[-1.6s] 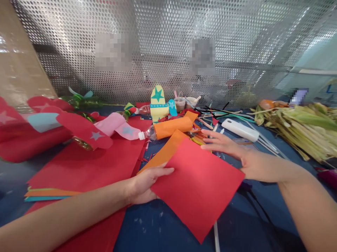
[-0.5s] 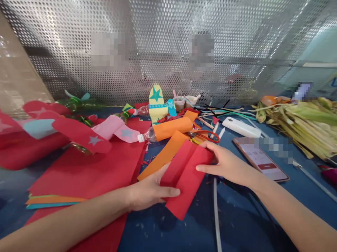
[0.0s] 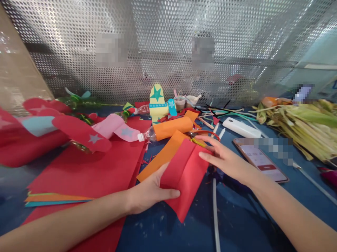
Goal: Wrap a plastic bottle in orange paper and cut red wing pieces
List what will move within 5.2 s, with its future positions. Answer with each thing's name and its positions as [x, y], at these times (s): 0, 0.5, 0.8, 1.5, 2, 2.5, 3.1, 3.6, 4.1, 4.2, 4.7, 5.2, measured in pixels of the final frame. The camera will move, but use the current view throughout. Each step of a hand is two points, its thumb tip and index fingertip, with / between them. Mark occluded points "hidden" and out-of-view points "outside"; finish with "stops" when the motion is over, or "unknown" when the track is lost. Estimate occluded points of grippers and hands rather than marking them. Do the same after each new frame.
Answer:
small red paper piece: [185, 176] [187, 159] [184, 144] [184, 139] [183, 142] [183, 144] [184, 144] [183, 144] [183, 145] stops
left hand: [184, 192]/[183, 160] [178, 173]/[176, 159] [159, 158]/[172, 149] [171, 152]/[171, 149] [167, 153]/[169, 152] [167, 154]/[170, 153] [169, 153]/[171, 152] [169, 153]/[171, 153] stops
right hand: [199, 154]/[194, 141] [206, 144]/[202, 138] [210, 139]/[206, 137] [207, 143]/[205, 138] [199, 148]/[195, 145] [197, 150]/[195, 147] [198, 148]/[194, 146] [197, 148]/[195, 146] [194, 153]/[194, 149] [195, 153]/[194, 150] [195, 152]/[195, 150] [194, 153]/[195, 152]

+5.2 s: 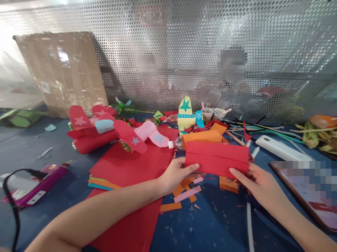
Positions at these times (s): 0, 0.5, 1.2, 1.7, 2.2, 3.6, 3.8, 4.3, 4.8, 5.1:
small red paper piece: [217, 158] [218, 158] [238, 150] [228, 159] [241, 152] [190, 125] [175, 131] [181, 127] stops
large red paper sheet: [132, 163] [132, 163] [132, 163] [137, 171] [143, 154] [181, 197] [181, 197] [183, 198] [188, 198] [210, 190]
left hand: [203, 165]/[202, 165] [203, 166]/[203, 164] [183, 173]/[181, 164] [147, 181]/[163, 157] [153, 153]/[163, 143] outside/[231, 224] outside/[231, 221] outside/[221, 225] outside/[220, 233] outside/[232, 234]
right hand: [229, 167]/[227, 166] [233, 165]/[228, 164] [257, 153]/[265, 144] [248, 158]/[248, 155] [284, 148]/[256, 150] [205, 132]/[203, 118] [187, 134]/[186, 122] [204, 168]/[202, 154] [207, 168]/[201, 158] [228, 166]/[208, 150]

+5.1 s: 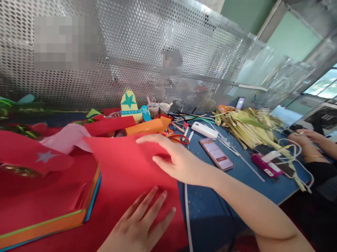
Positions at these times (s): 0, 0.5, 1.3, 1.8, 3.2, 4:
large red paper sheet: [137, 189] [129, 165] [134, 161] [134, 158] stops
left hand: [160, 248]/[173, 214] [157, 206]/[162, 182] [122, 216]/[126, 201] [113, 191]/[116, 176] [110, 184]/[116, 191] [127, 226]/[141, 195]
right hand: [159, 158]/[138, 148] [164, 150]/[154, 137] [168, 180]/[168, 185] [165, 171]/[170, 167] [168, 168]/[165, 168] [167, 168]/[165, 169]

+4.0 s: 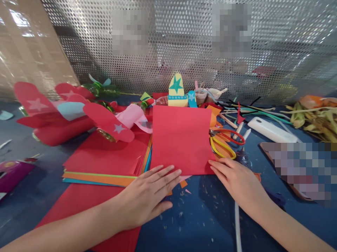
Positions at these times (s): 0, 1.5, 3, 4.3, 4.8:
right hand: [216, 164]/[209, 162] [217, 166]/[211, 164] [218, 150]/[216, 149] [201, 183]/[192, 170] [202, 183]/[192, 171]

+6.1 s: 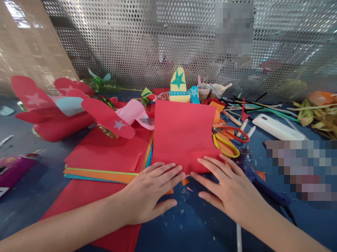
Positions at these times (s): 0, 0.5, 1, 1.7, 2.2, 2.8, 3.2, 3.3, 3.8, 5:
large red paper sheet: [184, 139] [184, 138] [184, 139] [184, 138] [184, 139] [185, 140] [185, 141] [185, 141] [186, 142] [198, 185]
left hand: [176, 203]/[185, 177] [175, 203]/[185, 177] [174, 203]/[185, 177] [173, 199]/[181, 175] [157, 180]/[159, 182] [156, 166]/[161, 159] [161, 174]/[168, 152] [161, 175]/[168, 151] [161, 166]/[166, 148] [133, 161]/[158, 148]
right hand: [197, 190]/[191, 175] [214, 178]/[211, 178] [228, 171]/[226, 179] [208, 181]/[199, 173] [210, 185]/[200, 174] [210, 182]/[199, 174] [211, 169]/[207, 150] [211, 168]/[208, 149] [213, 166]/[213, 154] [258, 198]/[232, 185]

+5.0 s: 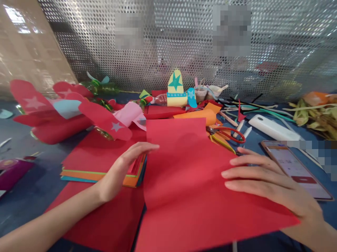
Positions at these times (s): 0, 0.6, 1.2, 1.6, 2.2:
large red paper sheet: [192, 185] [191, 191] [176, 192] [160, 180] [153, 188]
left hand: [128, 162]/[155, 149] [154, 158]/[151, 136] [148, 148]/[146, 131] [139, 144]/[141, 136] [179, 166]/[176, 170]
right hand: [250, 197]/[225, 185] [236, 184]/[236, 198] [231, 166]/[221, 161] [216, 168]/[216, 143] [209, 191]/[198, 181]

